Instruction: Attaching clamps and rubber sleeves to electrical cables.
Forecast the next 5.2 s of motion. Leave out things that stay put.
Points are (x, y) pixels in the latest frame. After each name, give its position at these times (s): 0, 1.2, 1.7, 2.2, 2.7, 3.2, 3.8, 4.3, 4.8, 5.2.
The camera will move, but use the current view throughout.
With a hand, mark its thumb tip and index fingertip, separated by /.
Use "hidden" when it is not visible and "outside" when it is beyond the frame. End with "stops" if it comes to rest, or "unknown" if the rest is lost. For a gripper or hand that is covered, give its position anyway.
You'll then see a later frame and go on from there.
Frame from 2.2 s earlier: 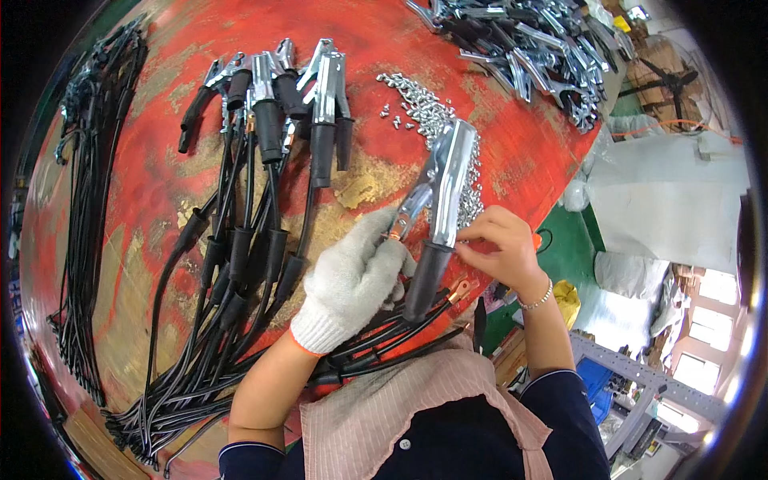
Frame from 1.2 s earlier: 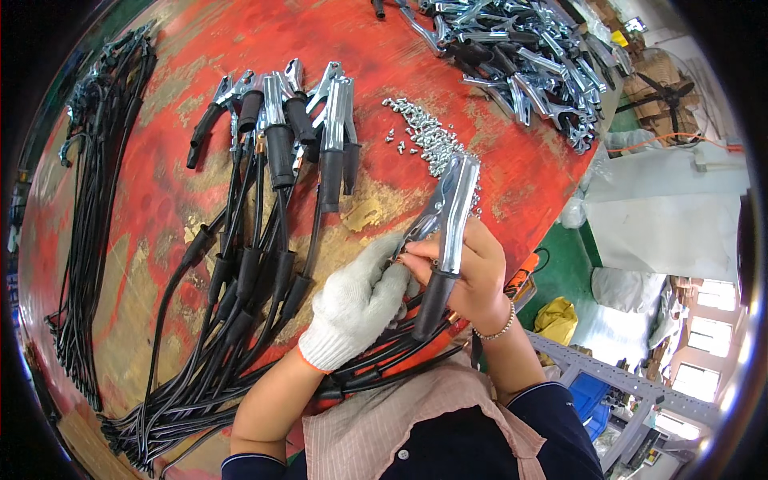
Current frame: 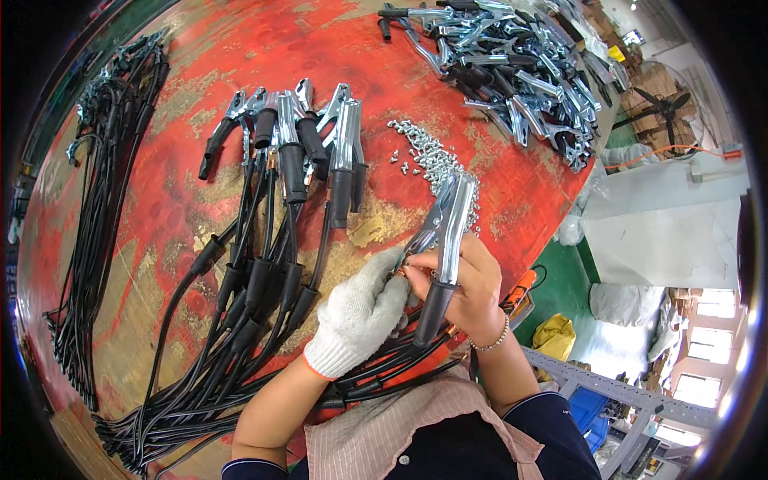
silver clamp with black grip and cable: (446, 247) (448, 251) (437, 243) (432, 226) (436, 226) (428, 251) (381, 233) (387, 234) (408, 239) (437, 248)
left hand: (399, 280)/(399, 254) (399, 282)/(399, 256) (398, 276)/(396, 253) (388, 265)/(381, 235) (382, 259)/(381, 221) (392, 277)/(389, 226) (379, 268)/(384, 255) (369, 266)/(377, 254) (374, 267)/(383, 260) (395, 276)/(397, 258)
right hand: (414, 270)/(419, 259) (411, 272)/(418, 260) (409, 269)/(415, 254) (443, 260)/(445, 245) (473, 265)/(476, 243) (453, 234)/(412, 233) (485, 326)/(470, 320) (531, 276)/(533, 265) (450, 224)/(440, 218) (448, 214)/(447, 203)

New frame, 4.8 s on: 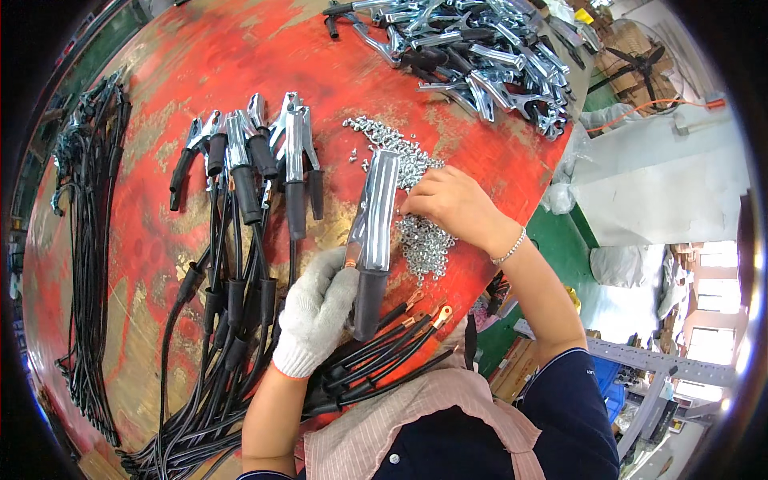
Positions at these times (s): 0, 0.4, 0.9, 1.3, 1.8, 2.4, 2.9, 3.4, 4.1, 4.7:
silver clamp with black grip and cable: (374, 238) (404, 243) (427, 259) (341, 229) (368, 233) (387, 228) stops
left hand: (344, 271)/(353, 262) (364, 278)/(366, 258) (375, 290)/(376, 265) (331, 265)/(340, 244) (349, 275)/(352, 251) (357, 275)/(354, 244) stops
right hand: (421, 213)/(410, 210) (412, 205)/(409, 194) (409, 258)/(397, 251) (403, 246)/(402, 235) (395, 249)/(396, 240) (375, 260)/(374, 247) (371, 258)/(367, 247) (359, 266)/(360, 250) (362, 268)/(363, 250) (367, 264)/(370, 245)

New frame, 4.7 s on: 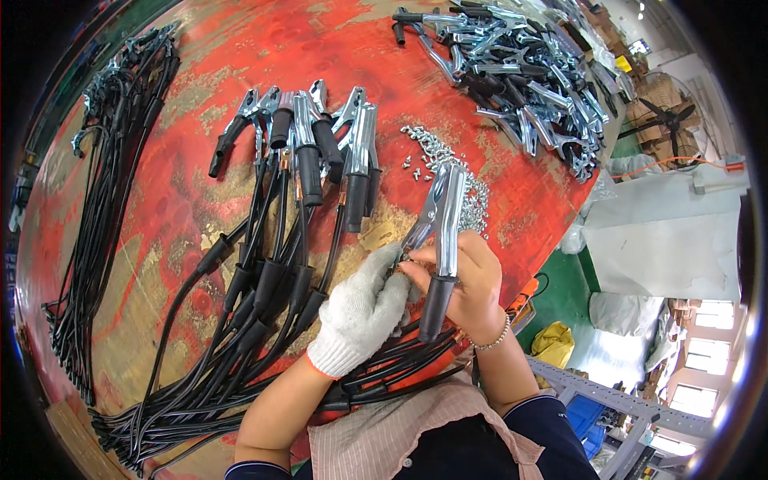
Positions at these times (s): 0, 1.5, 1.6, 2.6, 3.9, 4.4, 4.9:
silver clamp with black grip and cable: (439, 242) (406, 226) (406, 225) (423, 228) (426, 231) (422, 230) (421, 243)
left hand: (401, 277)/(398, 247) (387, 266)/(392, 252) (387, 266)/(391, 251) (394, 273)/(389, 243) (393, 272)/(389, 241) (394, 270)/(391, 244) (392, 276)/(394, 248)
right hand: (410, 269)/(420, 251) (435, 214)/(441, 208) (435, 212)/(441, 206) (423, 243)/(425, 232) (403, 260)/(407, 245) (420, 255)/(423, 239) (452, 230)/(425, 216)

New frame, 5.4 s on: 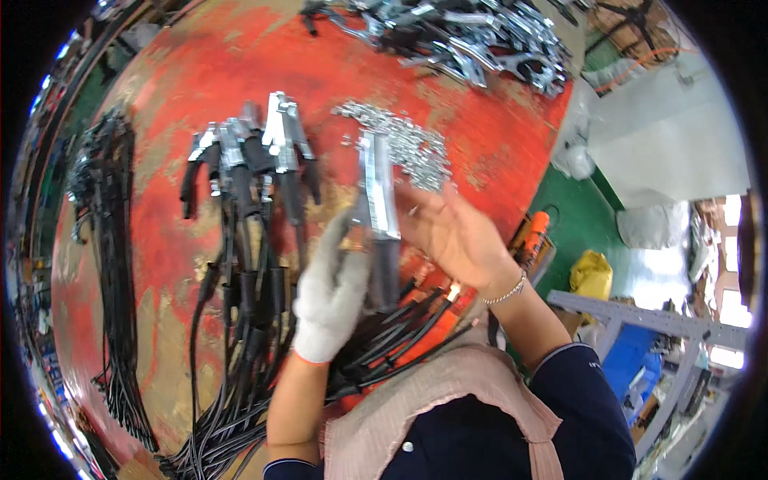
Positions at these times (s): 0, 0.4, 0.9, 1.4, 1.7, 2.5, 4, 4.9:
silver clamp with black grip and cable: (379, 216) (328, 219) (328, 216) (365, 219) (333, 218) (401, 221) (347, 213) (376, 204)
left hand: (352, 256)/(341, 223) (336, 253)/(340, 237) (329, 254)/(335, 240) (340, 255)/(350, 247) (332, 252)/(345, 242) (364, 264)/(367, 245) (339, 249)/(342, 228) (353, 254)/(347, 226)
right hand: (452, 179)/(403, 191) (534, 247)/(515, 241) (504, 270)/(501, 266) (459, 174)/(458, 156) (376, 155)/(372, 144) (376, 224)/(368, 214) (399, 194)/(398, 186) (363, 238)/(351, 226)

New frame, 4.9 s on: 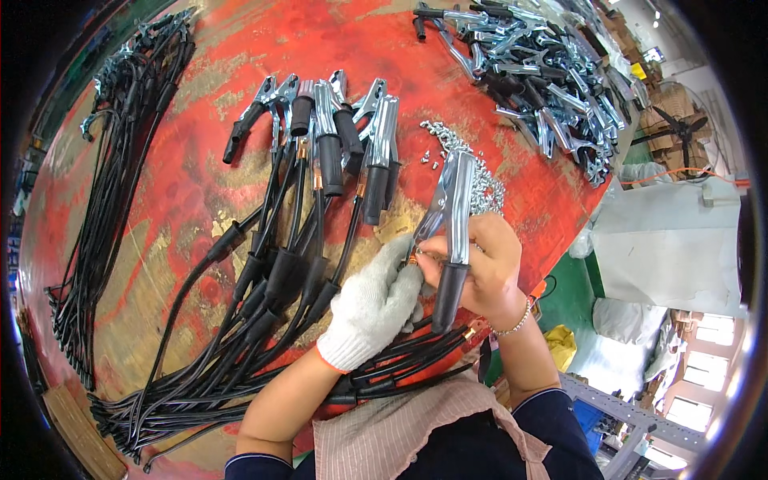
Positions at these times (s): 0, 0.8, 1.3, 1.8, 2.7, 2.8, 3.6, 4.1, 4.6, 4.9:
silver clamp with black grip and cable: (451, 232) (448, 232) (451, 234) (453, 236) (451, 236) (452, 236) (436, 243) (432, 244) (406, 232) (403, 223)
left hand: (414, 270)/(411, 240) (413, 271)/(409, 238) (415, 271)/(412, 241) (414, 273)/(411, 242) (408, 271)/(406, 237) (407, 269)/(405, 236) (401, 272)/(397, 242) (401, 273)/(397, 242) (384, 261)/(384, 243) (389, 252)/(393, 232)
right hand: (429, 259)/(431, 245) (423, 260)/(427, 245) (422, 263)/(431, 247) (425, 263)/(429, 248) (418, 263)/(430, 246) (418, 264)/(430, 247) (418, 267)/(431, 250) (430, 269)/(430, 252) (545, 250)/(555, 243) (668, 350)/(677, 348)

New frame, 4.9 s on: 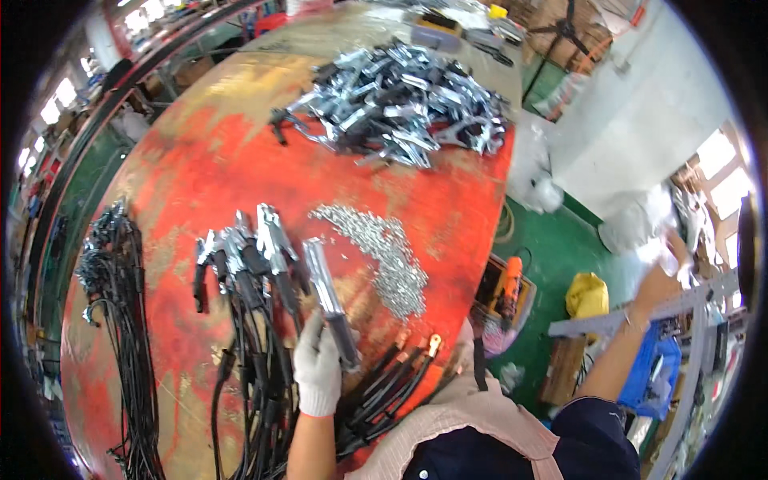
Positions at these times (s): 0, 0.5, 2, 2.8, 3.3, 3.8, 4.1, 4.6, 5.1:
silver clamp with black grip and cable: (331, 302) (325, 304) (358, 290) (359, 292) (359, 292) (360, 298) (325, 302) (255, 277) (253, 271)
left hand: (329, 328)/(330, 312) (329, 331)/(329, 312) (346, 330)/(338, 309) (346, 333)/(340, 310) (345, 332)/(340, 312) (345, 337)/(338, 315) (319, 334)/(307, 311) (283, 330)/(248, 305) (302, 334)/(290, 301)
right hand: (651, 242)/(658, 232) (387, 271)/(389, 264) (348, 316)/(343, 308) (347, 324)/(342, 310) (361, 329)/(347, 314) (369, 325)/(345, 317) (372, 314)/(375, 308) (419, 142)/(434, 104) (421, 118)/(425, 110)

